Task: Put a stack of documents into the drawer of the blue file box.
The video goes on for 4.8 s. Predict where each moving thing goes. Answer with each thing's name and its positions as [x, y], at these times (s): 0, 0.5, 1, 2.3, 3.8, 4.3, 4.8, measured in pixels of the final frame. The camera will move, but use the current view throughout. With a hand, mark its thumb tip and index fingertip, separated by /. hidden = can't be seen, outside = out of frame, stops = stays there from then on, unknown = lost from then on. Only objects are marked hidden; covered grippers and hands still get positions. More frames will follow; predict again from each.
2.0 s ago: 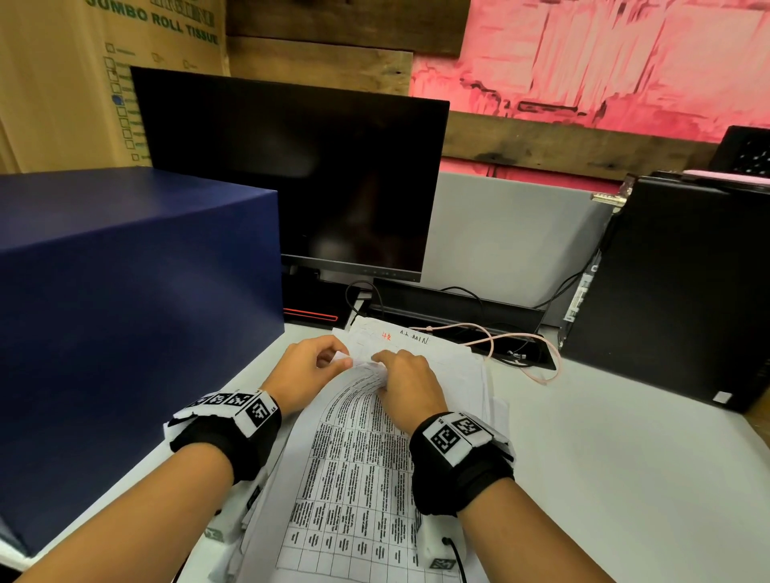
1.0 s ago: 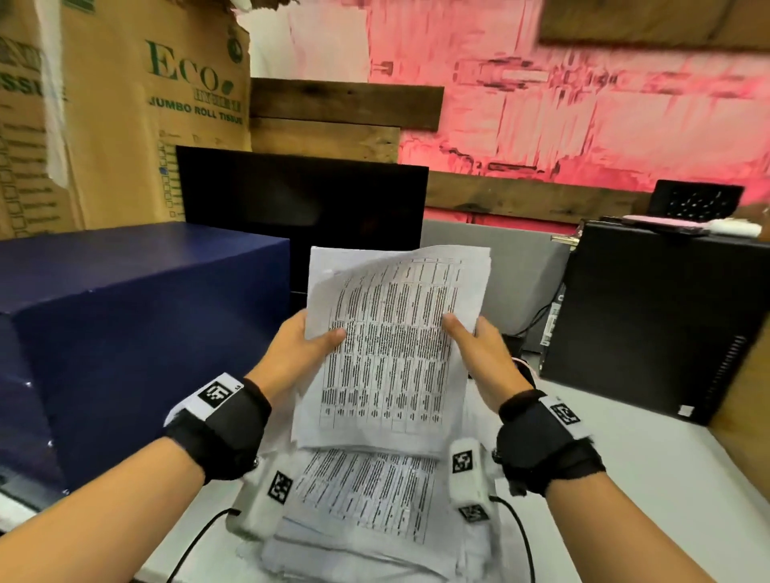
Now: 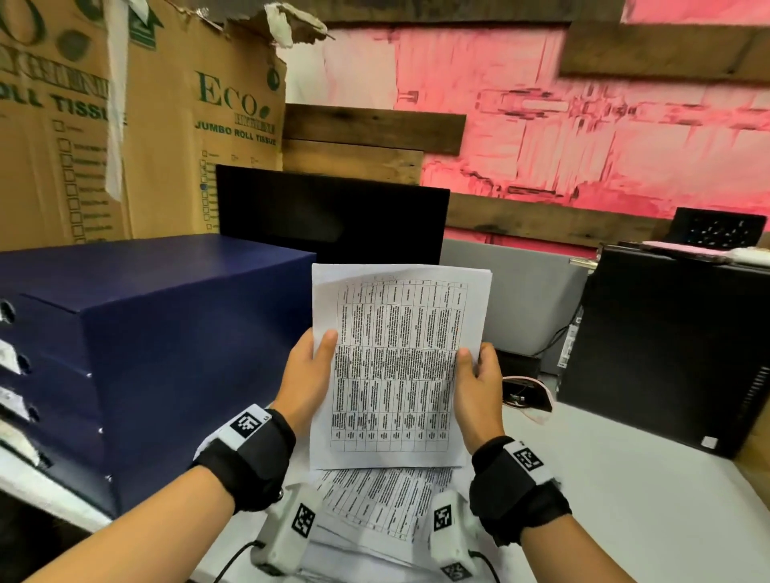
stack of printed documents: [395, 364] [229, 352] [229, 373] [65, 394] outside outside outside
blue drawer with white label: [58, 469] [58, 469] [58, 469] hidden outside outside outside
left hand: [333, 327]/[342, 319] [116, 312]/[130, 309] outside outside outside outside outside
right hand: [464, 348]/[455, 349] [312, 325]/[301, 328] [299, 350]/[288, 349] [177, 337]/[161, 338] [25, 363]/[27, 382] outside outside

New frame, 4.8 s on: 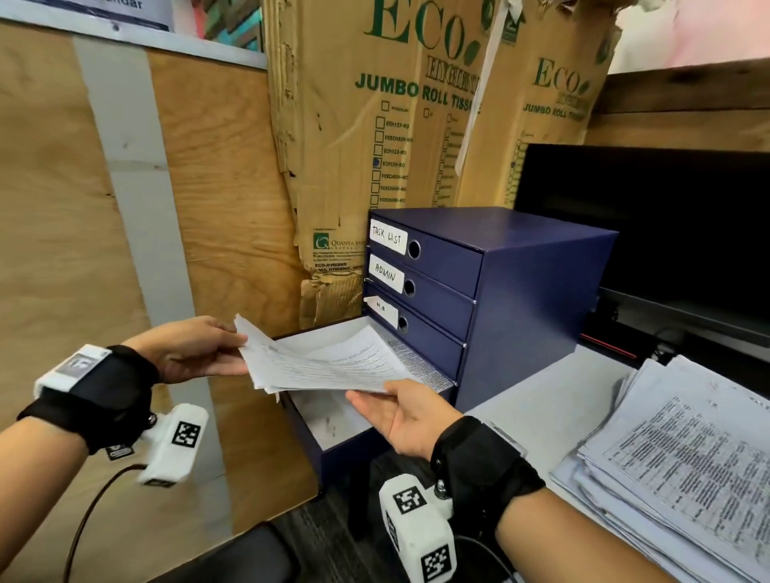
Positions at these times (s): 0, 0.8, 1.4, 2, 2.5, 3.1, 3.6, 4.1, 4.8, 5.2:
stack of printed documents: [331, 361] [371, 375] [380, 363] hidden hidden hidden hidden hidden hidden hidden
blue drawer with white label: [319, 427] [319, 427] [317, 410] [406, 366] [417, 359] [417, 359] [417, 359] hidden hidden hidden
left hand: [243, 343]/[254, 353] [327, 356]/[308, 369] [283, 398]/[284, 393] [397, 362]/[387, 359] [407, 348]/[392, 343] [623, 354]/[655, 342] [648, 362]/[667, 367] [655, 378]/[652, 377] [678, 387]/[654, 405] [663, 377]/[663, 386]
right hand: [380, 382]/[357, 385] [385, 386]/[379, 406] [333, 387]/[360, 428] [470, 277]/[470, 240] [470, 280]/[475, 241] [682, 350]/[694, 311] outside [713, 428]/[734, 415] [714, 403]/[721, 400] [711, 401]/[715, 407]

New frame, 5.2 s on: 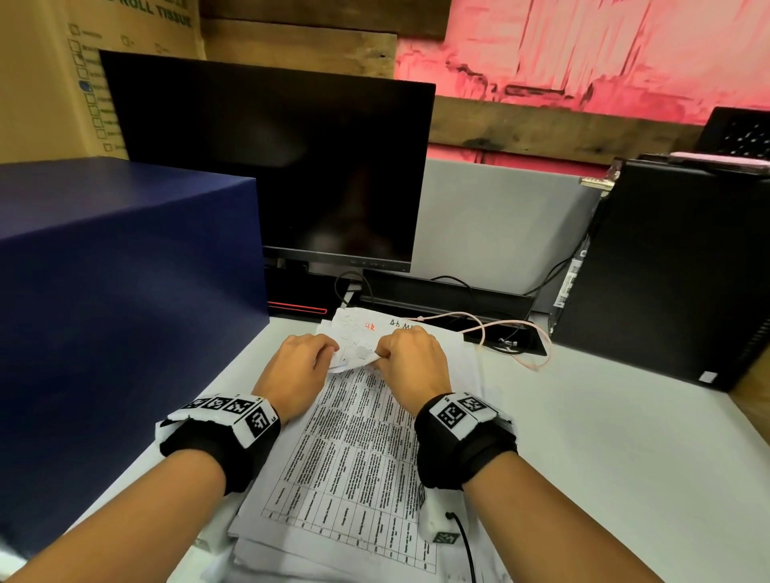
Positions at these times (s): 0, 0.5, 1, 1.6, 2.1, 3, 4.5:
left hand: [331, 343]/[337, 348] [345, 340]/[351, 362] [332, 368]/[329, 331] [350, 364]/[352, 374] [350, 370]/[335, 331] [340, 349]/[336, 354] [329, 342]/[335, 340]
right hand: [369, 353]/[375, 355] [358, 374]/[362, 369] [356, 392]/[373, 395] [363, 361]/[362, 358] [359, 385]/[368, 378] [361, 387]/[368, 382] [362, 365]/[361, 359]

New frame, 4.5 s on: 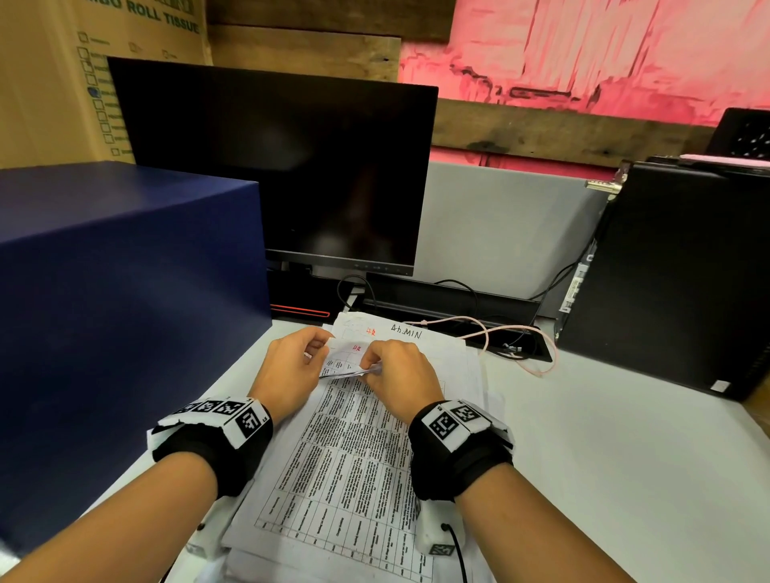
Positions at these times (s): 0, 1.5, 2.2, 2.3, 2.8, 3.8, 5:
stack of printed documents with red HR mark: [346, 463] [373, 261] [391, 253] [391, 294] [384, 356] [358, 331] [80, 419]
left hand: [329, 346]/[335, 345] [262, 221]/[267, 204] [295, 226]/[300, 213] [302, 265]/[310, 251] [315, 348]/[323, 327] [248, 210]/[275, 217] outside
right hand: [362, 370]/[361, 363] [480, 215]/[481, 203] [487, 235]/[486, 232] [480, 269]/[479, 265] [459, 335]/[456, 336] [454, 276]/[452, 278] [194, 303]/[183, 311]

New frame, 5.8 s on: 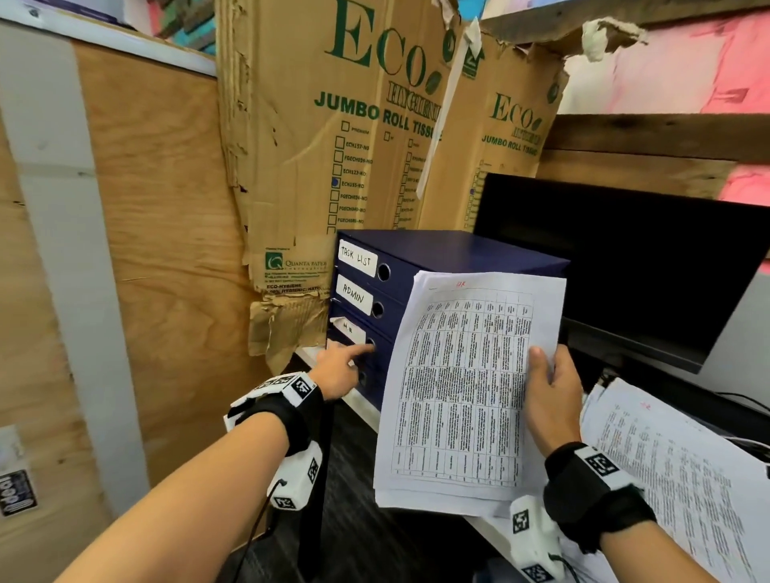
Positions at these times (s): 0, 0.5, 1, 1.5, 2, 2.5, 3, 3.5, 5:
stack of printed documents with red HR mark: [467, 391] [456, 364] [312, 297] [267, 371] [319, 353] [332, 369] [341, 360] [351, 365] hidden
blue drawer labeled HR: [366, 344] [317, 370] [270, 434] [270, 434] [270, 434] [270, 434] [253, 402] [287, 396] [402, 350]
left hand: [349, 370]/[372, 349] [271, 384]/[305, 380] [189, 391]/[207, 380] [147, 320]/[154, 337] [241, 341]/[238, 338] [265, 358]/[259, 350] [212, 365]/[203, 369] [279, 393]/[261, 385] [550, 338]/[576, 289]
right hand: [535, 347]/[525, 356] [524, 320]/[515, 326] [404, 285]/[397, 287] [340, 383]/[343, 380] [391, 360]/[381, 371] [325, 373]/[324, 393] [267, 399]/[292, 430] [352, 291]/[343, 280] [609, 301]/[603, 278]

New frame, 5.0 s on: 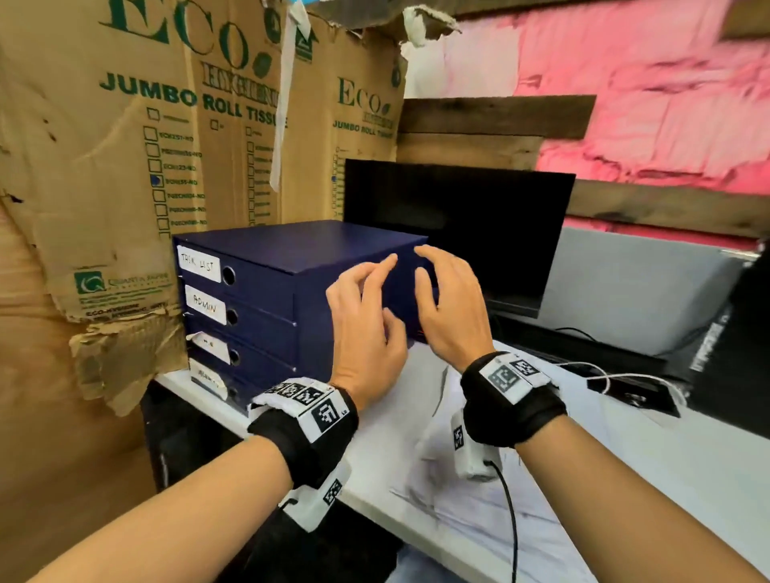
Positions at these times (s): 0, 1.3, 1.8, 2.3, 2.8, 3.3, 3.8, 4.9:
stack of printed documents with black HR mark: [541, 463] [485, 442] [482, 443] [482, 445] [482, 446] [480, 446] [480, 448] [524, 354]
left hand: [389, 316]/[402, 265] [470, 376]/[474, 378] [467, 363]/[468, 351] [462, 367]/[469, 349] [463, 371]/[478, 369] [470, 379]/[482, 381] [489, 385]/[476, 367] [473, 291]/[479, 280]
right hand: [433, 272]/[428, 251] [512, 380]/[514, 354] [495, 381]/[496, 383] [506, 386]/[497, 384] [505, 383]/[496, 381] [514, 381]/[508, 374] [515, 383]/[511, 376] [582, 332]/[582, 334]

